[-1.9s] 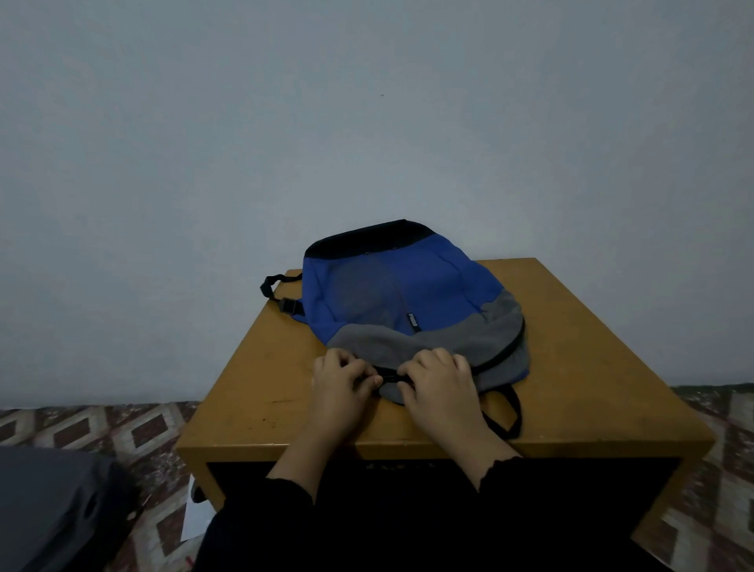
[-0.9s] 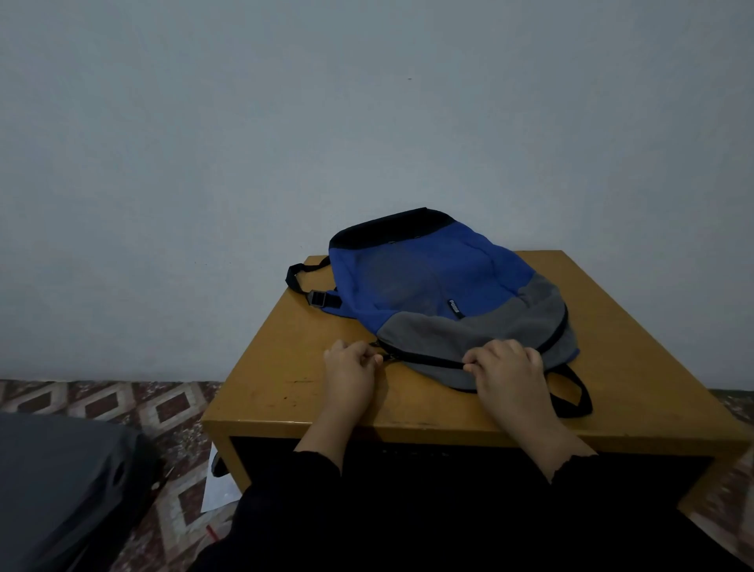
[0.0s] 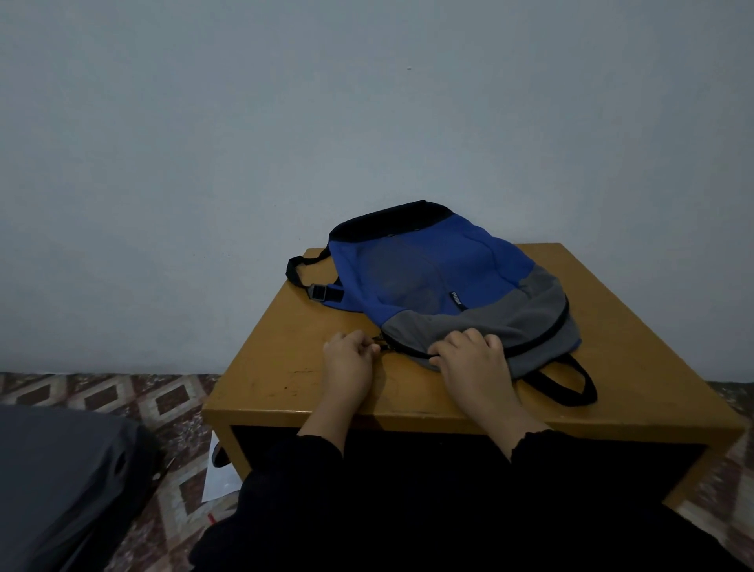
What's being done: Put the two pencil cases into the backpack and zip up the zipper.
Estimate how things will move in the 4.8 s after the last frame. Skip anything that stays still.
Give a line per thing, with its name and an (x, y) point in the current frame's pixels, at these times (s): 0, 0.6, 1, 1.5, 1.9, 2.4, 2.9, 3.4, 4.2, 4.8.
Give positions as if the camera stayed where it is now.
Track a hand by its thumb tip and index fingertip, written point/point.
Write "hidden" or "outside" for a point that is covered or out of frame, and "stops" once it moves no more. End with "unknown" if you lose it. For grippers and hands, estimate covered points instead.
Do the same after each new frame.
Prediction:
blue and gray backpack: (449, 287) (454, 289) (453, 289) (461, 293) (466, 300) (473, 303) (461, 290) (454, 291) (436, 288) (439, 290)
left hand: (371, 340)/(373, 346) (383, 343)/(380, 352) (335, 328)/(341, 320) (340, 330)/(343, 323) (344, 328)/(346, 321) (366, 298)/(392, 268) (350, 311)/(370, 279) (370, 310)/(372, 305) (460, 329)/(425, 329) (341, 281)/(352, 277)
right hand: (434, 370)/(434, 363) (441, 360)/(444, 352) (382, 327)/(383, 285) (406, 334)/(390, 323) (432, 355)/(409, 341) (474, 371)/(447, 365) (511, 339)/(475, 332) (470, 349)/(460, 334) (473, 305)/(497, 291) (389, 341)/(395, 308)

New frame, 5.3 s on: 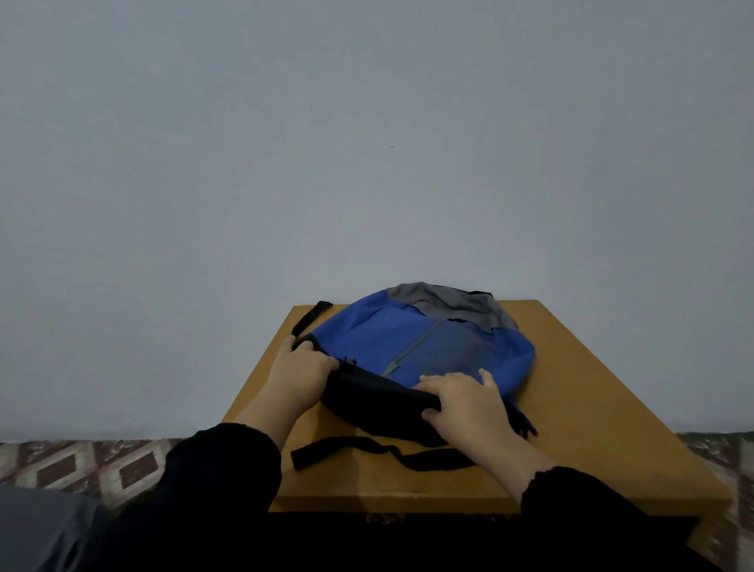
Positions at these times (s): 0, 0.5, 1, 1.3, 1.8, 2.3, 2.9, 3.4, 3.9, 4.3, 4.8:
blue and gray backpack: (422, 356) (429, 359) (435, 362) (435, 362) (431, 362) (433, 370) (434, 373) (432, 373) (430, 373) (426, 373) (421, 314)
left hand: (320, 364)/(337, 365) (353, 383)/(351, 390) (392, 402)/(385, 397) (411, 400)/(385, 397) (347, 378)/(339, 363) (355, 350)/(334, 361) (351, 319)/(337, 315) (344, 326)/(344, 333) (360, 310)/(335, 341) (396, 335)/(380, 338) (383, 291)/(364, 269)
right hand: (424, 402)/(407, 381) (470, 395)/(444, 393) (507, 387)/(470, 389) (504, 389)/(473, 391) (515, 383)/(524, 357) (503, 365)/(517, 368) (491, 321)/(497, 330) (479, 327)/(485, 338) (465, 318)/(472, 339) (448, 335)/(460, 350) (454, 277)/(460, 277)

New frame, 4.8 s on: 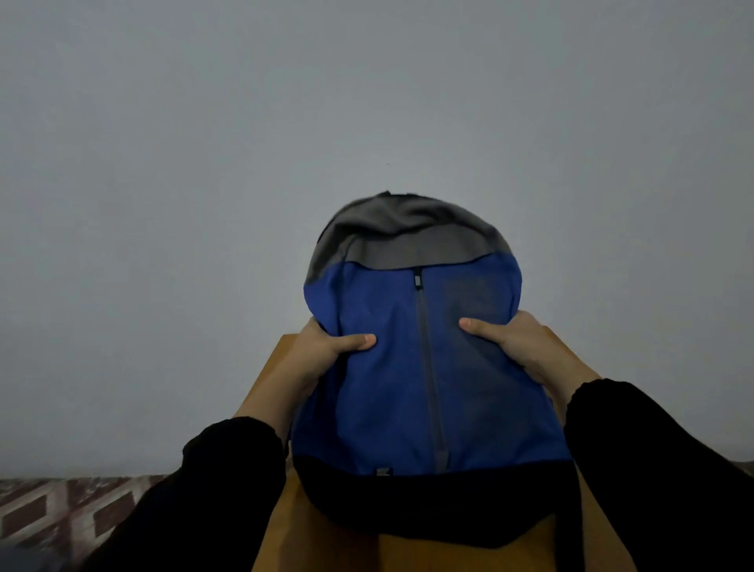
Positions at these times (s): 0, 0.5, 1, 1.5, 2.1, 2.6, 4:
blue and gray backpack: (424, 363) (415, 303) (422, 315) (422, 313) (417, 270) stops
left hand: (380, 338)/(358, 308) (370, 324)/(348, 291) (374, 370)/(353, 325) (378, 365)/(369, 332) (380, 312)/(370, 287) (380, 295)/(364, 276) (367, 306)/(323, 274)
right hand: (462, 321)/(468, 319) (459, 301)/(467, 282) (466, 374)/(468, 329) (465, 358)/(464, 325) (451, 305)/(453, 286) (447, 293)/(449, 280) (456, 303)/(505, 276)

